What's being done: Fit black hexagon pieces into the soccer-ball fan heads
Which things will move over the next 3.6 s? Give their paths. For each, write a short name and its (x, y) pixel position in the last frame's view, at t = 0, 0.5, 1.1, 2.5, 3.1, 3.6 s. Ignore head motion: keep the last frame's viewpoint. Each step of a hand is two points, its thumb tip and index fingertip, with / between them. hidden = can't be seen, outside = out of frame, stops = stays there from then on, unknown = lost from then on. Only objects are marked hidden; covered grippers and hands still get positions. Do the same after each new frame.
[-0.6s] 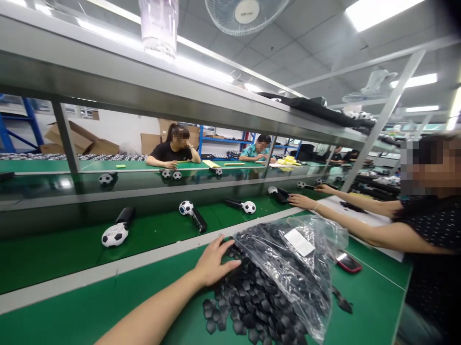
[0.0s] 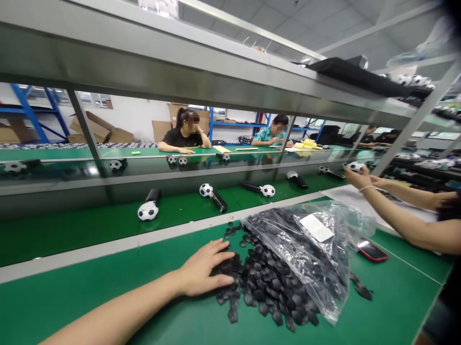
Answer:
pile of black hexagon pieces: (259, 280) (250, 275) (227, 287) (169, 281) (169, 281) (189, 297)
left hand: (231, 284)/(236, 255) (251, 248)/(253, 235) (202, 269)/(207, 268) unknown

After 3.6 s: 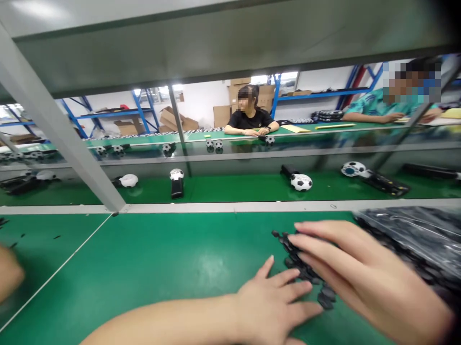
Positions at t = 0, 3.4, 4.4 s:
soccer-ball fan with black handle: (176, 181) (250, 245) (265, 244)
pile of black hexagon pieces: (339, 266) (356, 252) (356, 252)
left hand: outside/(328, 306) (255, 265)/(253, 225) (269, 270)/(266, 234)

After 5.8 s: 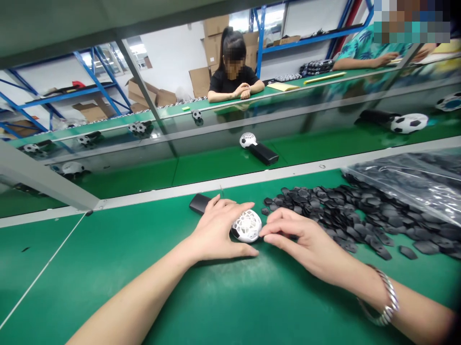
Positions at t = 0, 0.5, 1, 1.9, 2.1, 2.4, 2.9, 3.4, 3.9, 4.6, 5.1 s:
black hexagon piece: (261, 237) (251, 238) (253, 234) (252, 235) (250, 240) (236, 239) (235, 237) (236, 237) (237, 236) (232, 232) (233, 230)
black hexagon piece: hidden hidden hidden hidden hidden hidden (261, 236) (252, 236) (253, 236) (248, 237) (247, 236)
left hand: (259, 259)/(256, 206) (259, 248)/(254, 208) (258, 242)/(255, 209) (260, 243)/(255, 209) (257, 250)/(256, 211) (242, 249)/(254, 214) (246, 251)/(258, 216) (257, 248)/(260, 219) (254, 249)/(259, 220) (253, 253)/(257, 214) (247, 248)/(256, 215)
right hand: (267, 234)/(261, 239) (257, 235)/(258, 243) (256, 230)/(254, 219) (254, 232)/(257, 221) (259, 218)/(260, 215) (267, 215)/(262, 213) (264, 234)/(262, 238) (254, 233)/(260, 236) (261, 196)/(259, 197) (269, 225)/(267, 229) (272, 221)/(268, 227)

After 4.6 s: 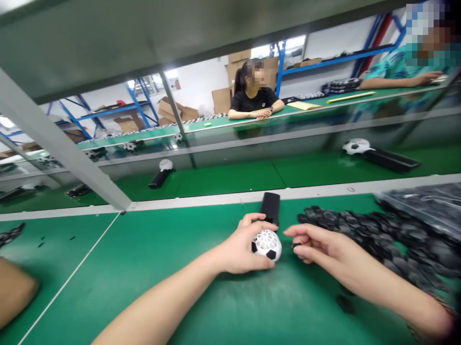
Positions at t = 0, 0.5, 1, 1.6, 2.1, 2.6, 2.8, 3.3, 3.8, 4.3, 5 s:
soccer-ball fan with black handle: (267, 238) (270, 237) (269, 241) (272, 242) (237, 173) (244, 171) stops
soccer-ball fan with black handle: (163, 172) (163, 172) (163, 172) (163, 172) (163, 172) (196, 160) (230, 190) (275, 237) (275, 238) (283, 239) (279, 234)
black hexagon piece: (271, 254) (270, 253) (256, 251) (259, 253) hidden hidden hidden hidden hidden hidden hidden
black hexagon piece: (296, 246) (295, 243) (277, 250) (274, 250) hidden hidden hidden hidden hidden hidden hidden
black hexagon piece: hidden hidden hidden hidden hidden hidden (300, 226) (279, 252) (274, 252) (261, 256) (264, 247)
black hexagon piece: hidden hidden hidden hidden hidden hidden hidden hidden hidden (310, 252) (299, 253)
left hand: (276, 272)/(280, 232) (270, 266)/(280, 232) (262, 267)/(278, 236) (273, 258)/(278, 240) (239, 170)/(236, 167) (201, 179)/(197, 173) (214, 222)/(214, 197) (274, 264)/(272, 214) (284, 263)/(283, 225) (254, 244)/(281, 228) (286, 269)/(282, 223)
right hand: (294, 245)/(292, 249) (298, 241)/(293, 247) (282, 249)/(278, 250) (275, 247)/(281, 254) unknown

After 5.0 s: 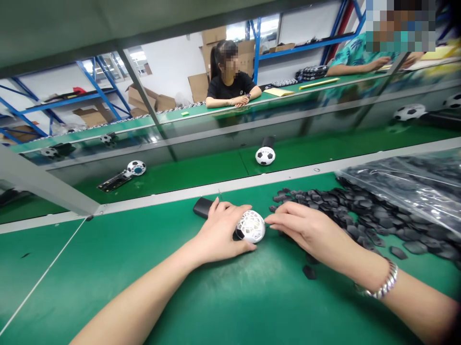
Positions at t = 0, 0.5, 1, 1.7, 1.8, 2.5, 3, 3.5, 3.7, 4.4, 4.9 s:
black hexagon piece: (270, 234) (261, 236) (258, 236) (256, 236) (256, 235) (249, 244) (239, 238) (240, 238) (240, 237) (238, 239) hidden
black hexagon piece: hidden hidden hidden hidden hidden hidden (269, 224) (257, 239) (256, 236) (254, 240) (242, 235)
left hand: (259, 251)/(255, 209) (256, 250)/(255, 210) (261, 253)/(255, 209) (259, 245)/(254, 211) (259, 245)/(254, 211) (260, 259)/(261, 220) (252, 254)/(264, 224) (265, 255)/(263, 222) (260, 248)/(263, 221) (254, 253)/(263, 223) (251, 248)/(258, 219)
right hand: (277, 224)/(265, 226) (266, 236)/(260, 236) (263, 234)/(261, 239) (259, 234)/(264, 237) (258, 234)/(263, 233) (280, 220)/(270, 218) (272, 225)/(265, 226) (262, 238)/(259, 243) (260, 236)/(262, 241) (270, 207)/(265, 202) (270, 221)/(265, 221)

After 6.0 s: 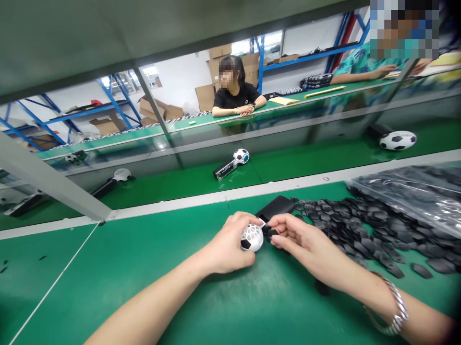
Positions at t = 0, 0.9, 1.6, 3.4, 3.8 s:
soccer-ball fan with black handle: (257, 233) (257, 231) (258, 229) (219, 172) (219, 172)
soccer-ball fan with black handle: (117, 179) (117, 179) (117, 179) (152, 166) (225, 233)
black hexagon piece: (271, 233) (262, 239) (262, 240) hidden hidden
left hand: (250, 256)/(265, 227) (261, 246)/(267, 232) (260, 248)/(261, 225) (171, 191)/(166, 186) (219, 254)/(214, 227)
right hand: (274, 235)/(272, 235) (263, 238)/(264, 242) (266, 238)/(266, 244) (292, 213)/(292, 216) (267, 240)/(264, 238)

